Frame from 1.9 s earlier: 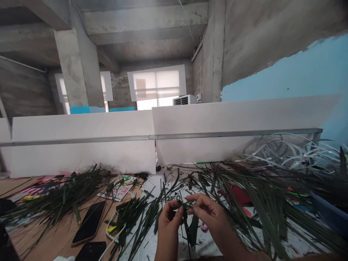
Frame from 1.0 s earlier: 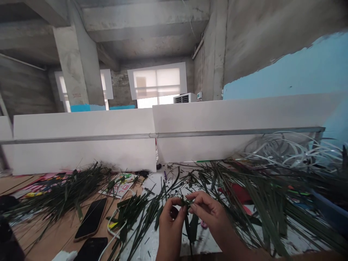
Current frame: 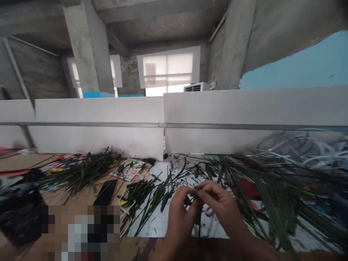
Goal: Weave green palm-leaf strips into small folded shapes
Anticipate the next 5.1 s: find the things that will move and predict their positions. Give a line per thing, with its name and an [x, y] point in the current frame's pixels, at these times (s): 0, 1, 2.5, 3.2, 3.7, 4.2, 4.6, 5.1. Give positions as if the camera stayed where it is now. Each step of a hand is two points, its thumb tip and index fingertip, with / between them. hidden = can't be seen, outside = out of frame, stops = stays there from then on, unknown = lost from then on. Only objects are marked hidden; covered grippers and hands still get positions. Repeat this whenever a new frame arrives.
partly woven green palm-leaf shape: [197, 199] [196, 188] [193, 184] [174, 183] [175, 184] [177, 184] stops
left hand: [197, 199]/[200, 196] [193, 178]/[192, 184] [190, 173]/[192, 177] [168, 169]/[169, 175] [168, 169]/[170, 175] [174, 172]/[174, 172] [173, 171]/[176, 175] [180, 176]/[183, 178]
right hand: [199, 191]/[202, 199] [194, 200]/[194, 181] [198, 182]/[192, 181] [194, 201]/[197, 201] [195, 197]/[197, 203] [196, 196]/[198, 197] [191, 194]/[189, 196] [190, 204]/[190, 203]

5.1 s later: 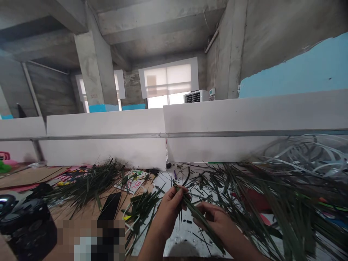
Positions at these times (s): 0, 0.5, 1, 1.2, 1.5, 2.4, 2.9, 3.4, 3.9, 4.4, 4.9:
partly woven green palm-leaf shape: [183, 198] [183, 198] [181, 196] [180, 196] [180, 195] [181, 198] [180, 197] [199, 213] [186, 200] [176, 193] [185, 197]
left hand: [183, 189]/[187, 191] [185, 191]/[188, 188] [181, 188]/[185, 186] [180, 188]/[184, 185] [179, 187]/[183, 184] [181, 188]/[181, 189] [179, 187]/[177, 187] [202, 207]/[203, 207] [187, 191]/[188, 193] [176, 188]/[172, 185] [183, 190]/[180, 190]
right hand: [195, 219]/[195, 219] [195, 214]/[201, 220] [195, 217]/[202, 224] [196, 221]/[203, 225] [195, 223]/[202, 228] [198, 235]/[198, 232] [195, 231]/[199, 232] [202, 198]/[200, 195] [208, 190]/[204, 190] [202, 202]/[197, 198] [198, 214]/[189, 201]

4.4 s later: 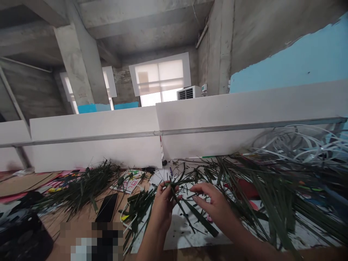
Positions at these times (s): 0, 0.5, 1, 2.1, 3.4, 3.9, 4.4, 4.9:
partly woven green palm-leaf shape: [172, 190] [180, 193] [173, 192] [205, 214] [215, 227] stops
left hand: [171, 185]/[167, 183] [178, 187]/[176, 186] [170, 176]/[174, 182] [208, 212]/[200, 214] [210, 224]/[216, 235] [211, 224]/[215, 230] [211, 222]/[212, 228] [212, 224]/[212, 228]
right hand: [196, 196]/[192, 193] [193, 208]/[184, 197] [209, 179]/[205, 182] [208, 205]/[211, 205] [220, 225]/[219, 228] [218, 223]/[217, 225] [217, 224]/[218, 224] [216, 227]/[220, 229]

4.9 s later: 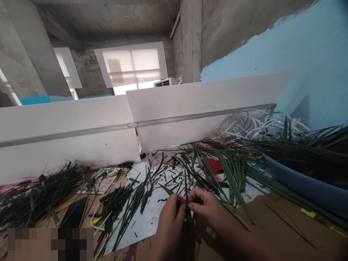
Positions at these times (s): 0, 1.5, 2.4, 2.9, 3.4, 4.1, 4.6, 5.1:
left hand: [184, 204]/[185, 208] [189, 205]/[189, 210] [186, 210]/[184, 216] [185, 207]/[181, 213] [188, 202]/[181, 209] stops
right hand: [188, 205]/[191, 206] [189, 201]/[192, 200] [193, 196]/[192, 196] [214, 172]/[210, 171] [188, 197]/[191, 201] [188, 201]/[189, 201] [186, 203]/[191, 202] [187, 204]/[190, 205]

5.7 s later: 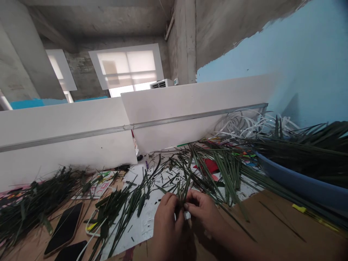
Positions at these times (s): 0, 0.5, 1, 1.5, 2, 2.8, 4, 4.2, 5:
partly woven green palm-leaf shape: [181, 204] [180, 203] [187, 204] [184, 203] [186, 209] [182, 207] [181, 204] [182, 205] [183, 208]
left hand: [180, 209]/[182, 214] [180, 207]/[181, 211] [184, 212]/[187, 216] [185, 209]/[187, 214] [186, 216]/[188, 221] [184, 202]/[179, 209] [178, 198]/[177, 203] [179, 200]/[177, 203] [186, 208]/[176, 203]
right hand: [184, 206]/[188, 206] [185, 203]/[188, 204] [189, 199]/[192, 199] [187, 200]/[188, 198] [197, 180]/[200, 182] [182, 198]/[188, 204] [184, 194]/[185, 196] [184, 196]/[184, 196] [182, 202]/[183, 204]

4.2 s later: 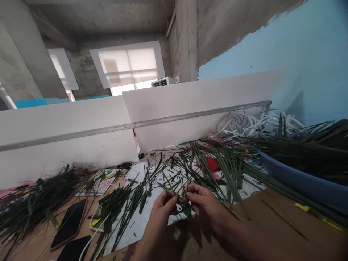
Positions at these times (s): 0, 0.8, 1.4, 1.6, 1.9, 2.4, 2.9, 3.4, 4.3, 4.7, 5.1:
left hand: [180, 197]/[178, 200] [187, 205]/[178, 201] [183, 205]/[181, 202] [182, 206]/[181, 203] [180, 206]/[180, 202] [178, 207]/[179, 203] [181, 207]/[180, 203] [180, 209]/[182, 206] [179, 209]/[180, 208] [184, 210]/[181, 207] [182, 206]/[182, 208]
right hand: [185, 194]/[186, 194] [184, 199]/[184, 201] [183, 197]/[186, 196] [184, 201]/[184, 203] [185, 203]/[184, 207] [186, 205]/[185, 211] [186, 205]/[187, 211] [190, 207]/[189, 213] [188, 203]/[189, 209] [187, 202]/[189, 208] [186, 201]/[188, 206]

